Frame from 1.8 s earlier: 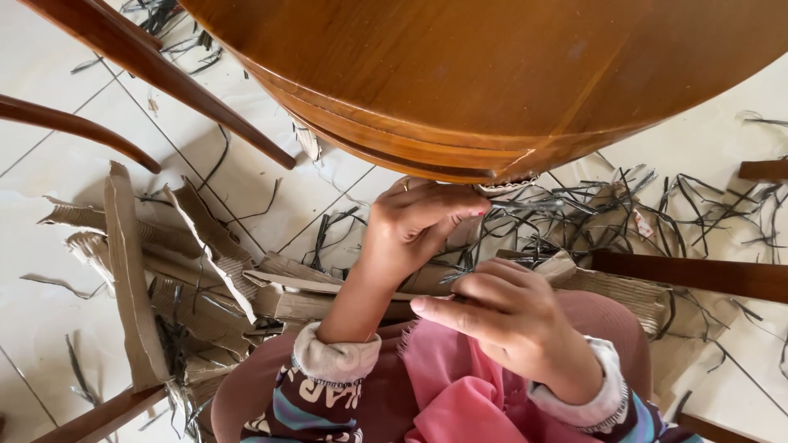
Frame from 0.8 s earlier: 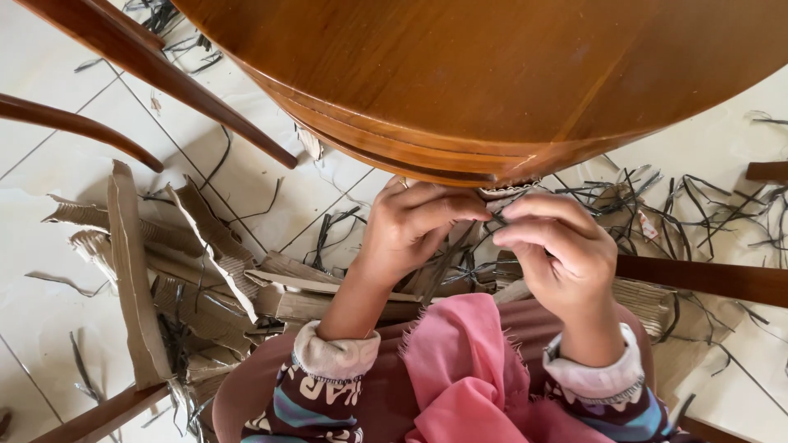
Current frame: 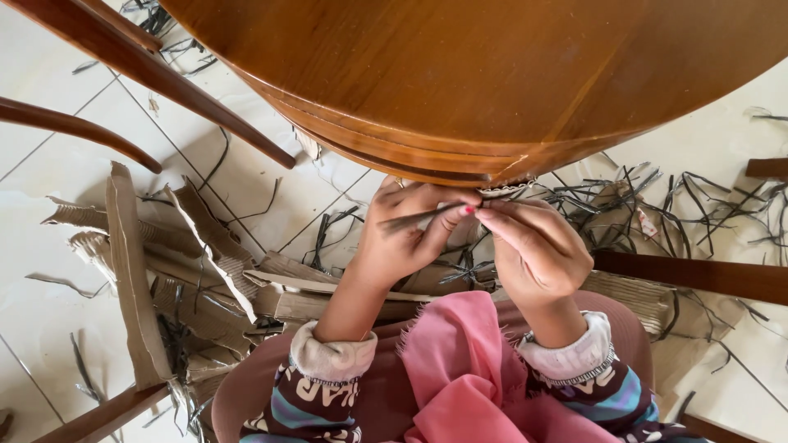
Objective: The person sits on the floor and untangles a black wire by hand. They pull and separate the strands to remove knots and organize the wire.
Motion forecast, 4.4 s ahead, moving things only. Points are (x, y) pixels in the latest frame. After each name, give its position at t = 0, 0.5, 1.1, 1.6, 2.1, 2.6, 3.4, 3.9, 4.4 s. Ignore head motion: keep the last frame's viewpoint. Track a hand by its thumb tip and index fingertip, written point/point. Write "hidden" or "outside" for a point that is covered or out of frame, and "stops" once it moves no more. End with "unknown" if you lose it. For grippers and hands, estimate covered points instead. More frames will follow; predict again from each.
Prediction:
black plastic string: (462, 206) (461, 207) (469, 205) (467, 209) (467, 217) (476, 200) (489, 207) stops
black plastic string: hidden hidden hidden hidden hidden hidden hidden (511, 202) (497, 209)
left hand: (474, 208)/(482, 203) (469, 213)/(467, 203) (469, 216)/(437, 224) (463, 225)/(418, 181) (452, 226)/(416, 243) (440, 203)/(402, 206) (438, 265)/(433, 230) (424, 250)/(423, 227) (431, 216)/(415, 174)
right hand: (482, 209)/(485, 220) (488, 205)/(476, 214) (494, 201)/(482, 210) (474, 218)/(473, 218) (481, 223)/(475, 229) (528, 209)/(529, 223) (540, 227)/(538, 234) (512, 222)/(506, 215) (489, 203)/(486, 199)

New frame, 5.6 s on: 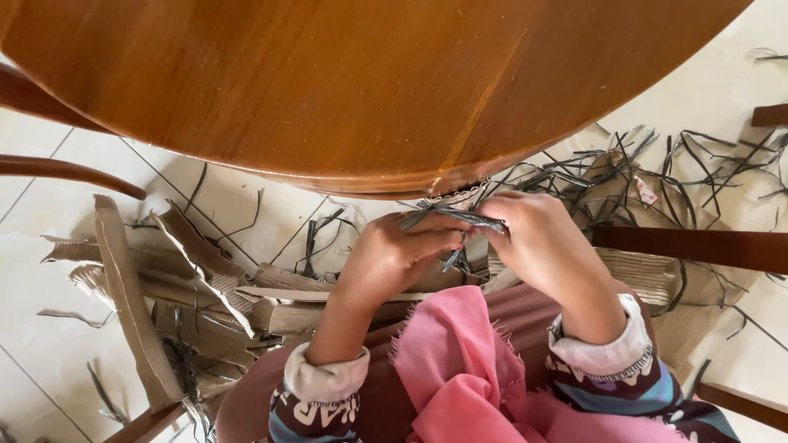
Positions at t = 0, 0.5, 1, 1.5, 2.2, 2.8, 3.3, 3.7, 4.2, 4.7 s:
black plastic string: (473, 229) (457, 236) (459, 236) (446, 223) (440, 231) (429, 232) (413, 224) (427, 207) (441, 215) (429, 224)
left hand: (444, 242)/(459, 243) (446, 231)/(461, 233) (442, 222)/(457, 229) (430, 231)/(442, 240) (431, 240)/(437, 252) (421, 226)/(421, 234) (413, 200)/(408, 202) (406, 191)/(398, 194) (432, 204)/(425, 199) (430, 215)/(426, 214)
right hand: (486, 227)/(478, 223) (465, 253)/(463, 259) (457, 241)/(457, 217) (459, 224)/(456, 220) (444, 227)/(436, 224) (439, 230)/(440, 231) (427, 242)/(430, 251) (469, 220)/(470, 230) (466, 219)/(466, 226) (457, 222)/(459, 231)

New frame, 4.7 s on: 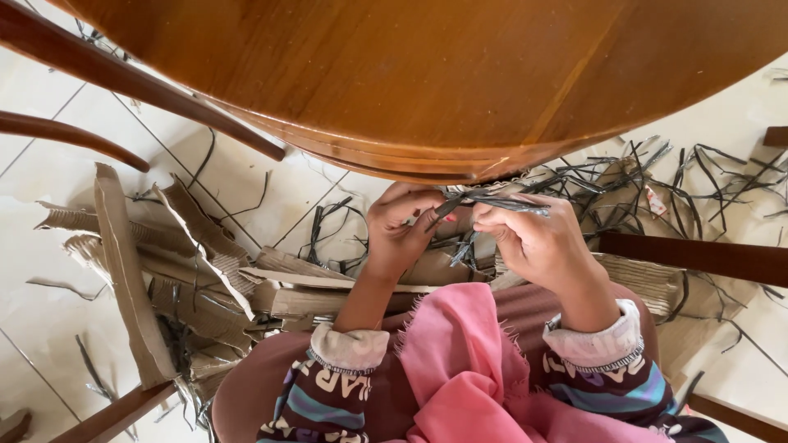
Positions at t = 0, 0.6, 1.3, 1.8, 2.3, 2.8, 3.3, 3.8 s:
black plastic string: (451, 214) (458, 216) (427, 224) (434, 213) (444, 208) (444, 204) (443, 205) (456, 210)
left hand: (451, 205)/(448, 203) (452, 205)/(446, 202) (450, 217)/(444, 222) (447, 212)/(445, 208) (447, 210)/(449, 203) (442, 206)/(439, 193) (449, 212)/(435, 209) (456, 219)/(422, 183)
right hand: (480, 214)/(481, 223) (476, 225)/(474, 240) (453, 213)/(437, 222) (471, 208)/(456, 211) (478, 213)/(461, 216) (487, 207)/(459, 213) (484, 205)/(461, 210) (475, 206)/(466, 210)

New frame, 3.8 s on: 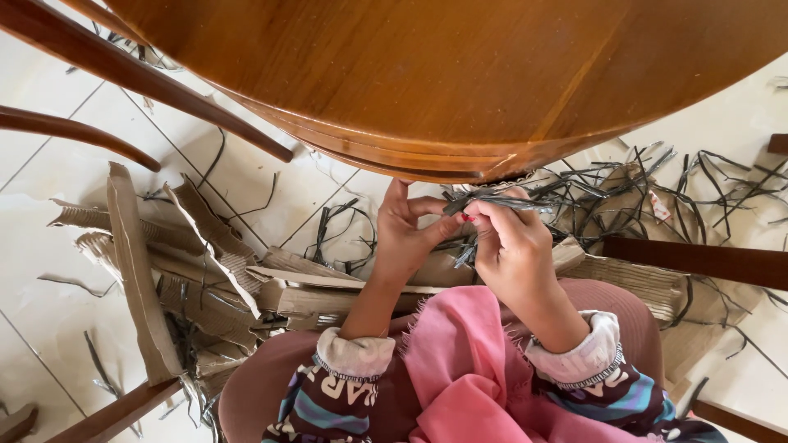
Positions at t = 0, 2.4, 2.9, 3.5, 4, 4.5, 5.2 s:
right hand: (479, 208)/(470, 211) (464, 256)/(455, 239) (450, 247)/(432, 230) (495, 251)/(496, 261) (552, 166)/(549, 181) (502, 174)/(501, 161) (488, 200)/(489, 172)

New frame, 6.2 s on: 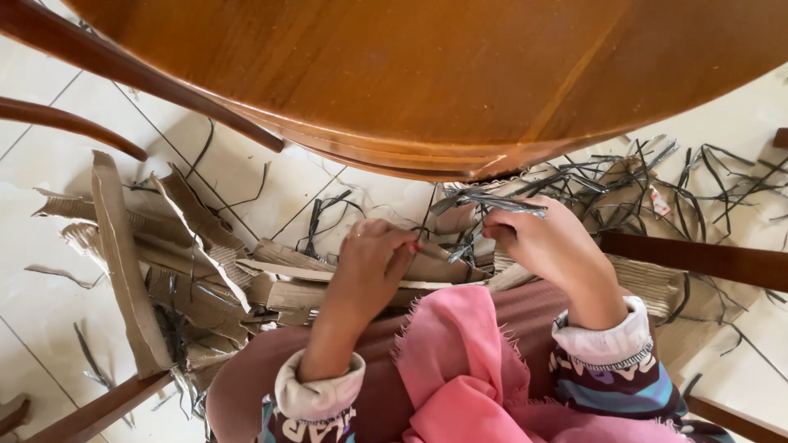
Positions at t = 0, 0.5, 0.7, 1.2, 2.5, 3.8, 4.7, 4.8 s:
black plastic string: (433, 229) (473, 237) (471, 241) (476, 237) (470, 241) stops
left hand: (409, 249)/(418, 242) (472, 236)/(478, 234) (465, 239)/(477, 234) (459, 229)/(472, 243) (453, 240)/(469, 248) (458, 248)/(464, 256) (454, 236)/(459, 248) (453, 237)/(460, 247)
right hand: (494, 231)/(490, 231) (491, 270)/(493, 277) (481, 263)/(490, 272) (487, 250)/(471, 229) (475, 226)/(465, 232) (485, 229)/(470, 230) (471, 242)/(472, 245) (470, 244)/(473, 248)

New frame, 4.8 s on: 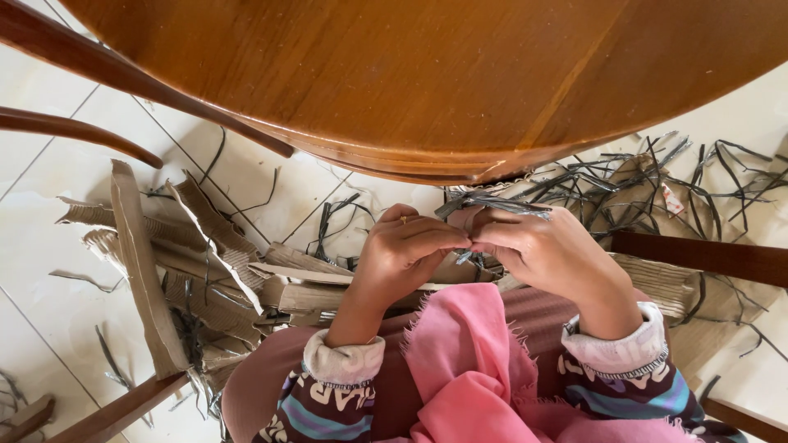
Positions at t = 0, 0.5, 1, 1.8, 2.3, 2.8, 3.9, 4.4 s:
black plastic string: (472, 242) (473, 240) (474, 238) (473, 237) (469, 238) (467, 239) (462, 225) (467, 236)
left hand: (459, 236)/(466, 246) (459, 240)/(468, 248) (461, 239)/(470, 245) (462, 239)/(469, 247) (458, 238)/(463, 246) (459, 244)/(462, 250) (431, 232)/(445, 231) (434, 237)/(444, 243)
right hand: (476, 243)/(479, 248) (483, 232)/(484, 237) (473, 233)/(479, 240) (470, 237)/(483, 233) (470, 235)/(483, 226) (468, 228)/(471, 229) (484, 223)/(483, 221) (494, 243)/(504, 244)

